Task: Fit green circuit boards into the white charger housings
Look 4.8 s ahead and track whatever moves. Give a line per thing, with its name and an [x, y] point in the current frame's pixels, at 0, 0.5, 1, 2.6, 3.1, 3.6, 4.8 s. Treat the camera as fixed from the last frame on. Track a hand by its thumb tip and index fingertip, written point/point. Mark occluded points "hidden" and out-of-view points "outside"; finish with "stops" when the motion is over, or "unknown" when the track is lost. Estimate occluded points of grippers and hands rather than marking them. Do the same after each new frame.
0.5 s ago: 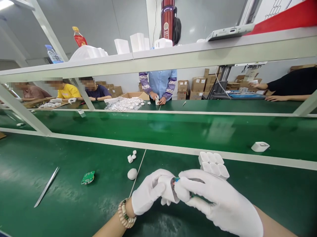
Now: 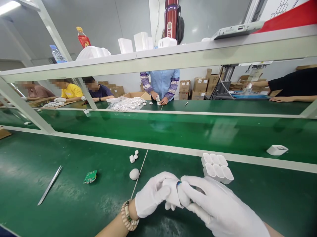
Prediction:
white charger housing: [172, 192] [175, 190] [180, 206] hidden [207, 150] stops
white charger housing: [210, 171] [210, 171] [210, 171] [212, 178] [199, 191] [183, 207] [178, 189]
green circuit board: [182, 194] [182, 193] [180, 206] hidden hidden hidden hidden
green circuit board: [91, 177] [91, 177] [91, 177] [91, 177] [106, 172] [124, 166] [190, 188]
left hand: [171, 187]/[178, 185] [178, 201]/[184, 180] [194, 228]/[181, 218] [215, 190]/[209, 181] unknown
right hand: [194, 200]/[189, 206] [182, 201]/[172, 178] [185, 194]/[180, 199] unknown

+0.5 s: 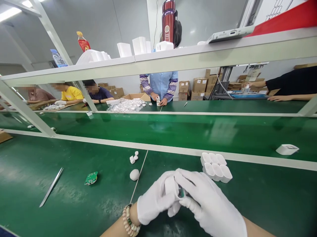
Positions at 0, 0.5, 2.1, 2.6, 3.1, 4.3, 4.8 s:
white charger housing: [173, 188] [179, 204] hidden [205, 149] stops
white charger housing: [209, 170] [209, 170] [210, 177] [198, 190] [183, 206] [176, 187] [178, 188]
green circuit board: [181, 192] [179, 205] hidden hidden hidden hidden hidden
green circuit board: [91, 178] [91, 178] [91, 178] [106, 173] [124, 167] [189, 187] [189, 189]
left hand: [176, 199]/[183, 179] [193, 226]/[181, 217] [214, 189]/[209, 181] unknown
right hand: [181, 199]/[171, 177] [184, 192]/[179, 198] unknown

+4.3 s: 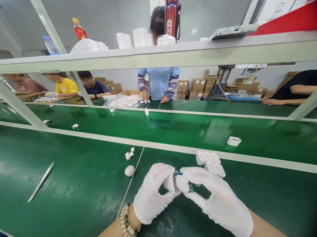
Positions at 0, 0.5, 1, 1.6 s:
white charger housing: [171, 182] [173, 184] [172, 184] [180, 211]
green circuit board: [183, 184] [183, 185] [177, 187] [178, 212]
left hand: [177, 188]/[175, 170] [178, 191]/[177, 173] [178, 192]/[177, 170] outside/[181, 174]
right hand: [189, 193]/[185, 178] [191, 193]/[182, 188] [187, 194]/[174, 176] [179, 204]/[181, 213]

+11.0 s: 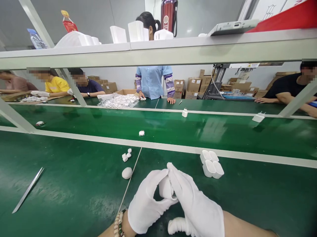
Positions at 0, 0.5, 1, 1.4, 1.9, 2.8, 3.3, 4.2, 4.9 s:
white charger housing: [166, 188] [168, 194] [171, 201] [173, 209] [174, 210] [181, 217] [182, 203] [267, 146] [267, 146]
white charger housing: [209, 169] [209, 169] [209, 169] [209, 169] [209, 169] [209, 169] [209, 169] [202, 176] [169, 176]
green circuit board: [174, 194] [173, 207] [172, 223] [172, 209] [173, 211] [176, 218] [168, 199] hidden hidden
green circuit board: [142, 133] [142, 133] [142, 133] [142, 133] [142, 133] [142, 133] [142, 133] [142, 133] [191, 151]
left hand: [174, 196]/[169, 171] [176, 216]/[190, 194] unknown
right hand: [171, 226]/[170, 168] [176, 228]/[161, 183] [174, 227]/[158, 192] [178, 204]/[172, 199] [172, 202]/[171, 205] [177, 208]/[180, 214] [174, 212]/[170, 200] [206, 135]/[207, 133] [196, 156]/[193, 143]

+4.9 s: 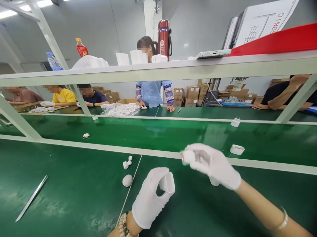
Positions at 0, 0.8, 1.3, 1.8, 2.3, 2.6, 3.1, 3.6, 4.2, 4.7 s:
white charger housing: [167, 182] [165, 185] [166, 188] [169, 204] [171, 211] [172, 214] [177, 223] [175, 204] [223, 146] [230, 150]
white charger housing: [214, 180] [214, 180] [214, 180] [214, 180] [214, 180] [214, 180] [214, 180] [214, 180] [215, 175] [188, 183]
green circuit board: [187, 157] [170, 185] [172, 188] [167, 210] [169, 210] [172, 213] [177, 222] [176, 206] hidden hidden
left hand: [167, 188]/[168, 172] [169, 191]/[166, 169] [172, 194]/[166, 170] [184, 214]/[181, 192] [181, 220]/[176, 182] [184, 229]/[164, 170] outside/[186, 197] [180, 207]/[174, 172] [215, 191]/[215, 176] [191, 189]/[192, 183]
right hand: [191, 162]/[188, 150] [185, 191]/[179, 192] [179, 194]/[174, 188] [173, 225]/[166, 219] [170, 218]/[163, 190] [174, 207]/[170, 202] [179, 220]/[172, 212] [176, 209]/[173, 206] [217, 145]/[219, 145] [199, 159]/[201, 155]

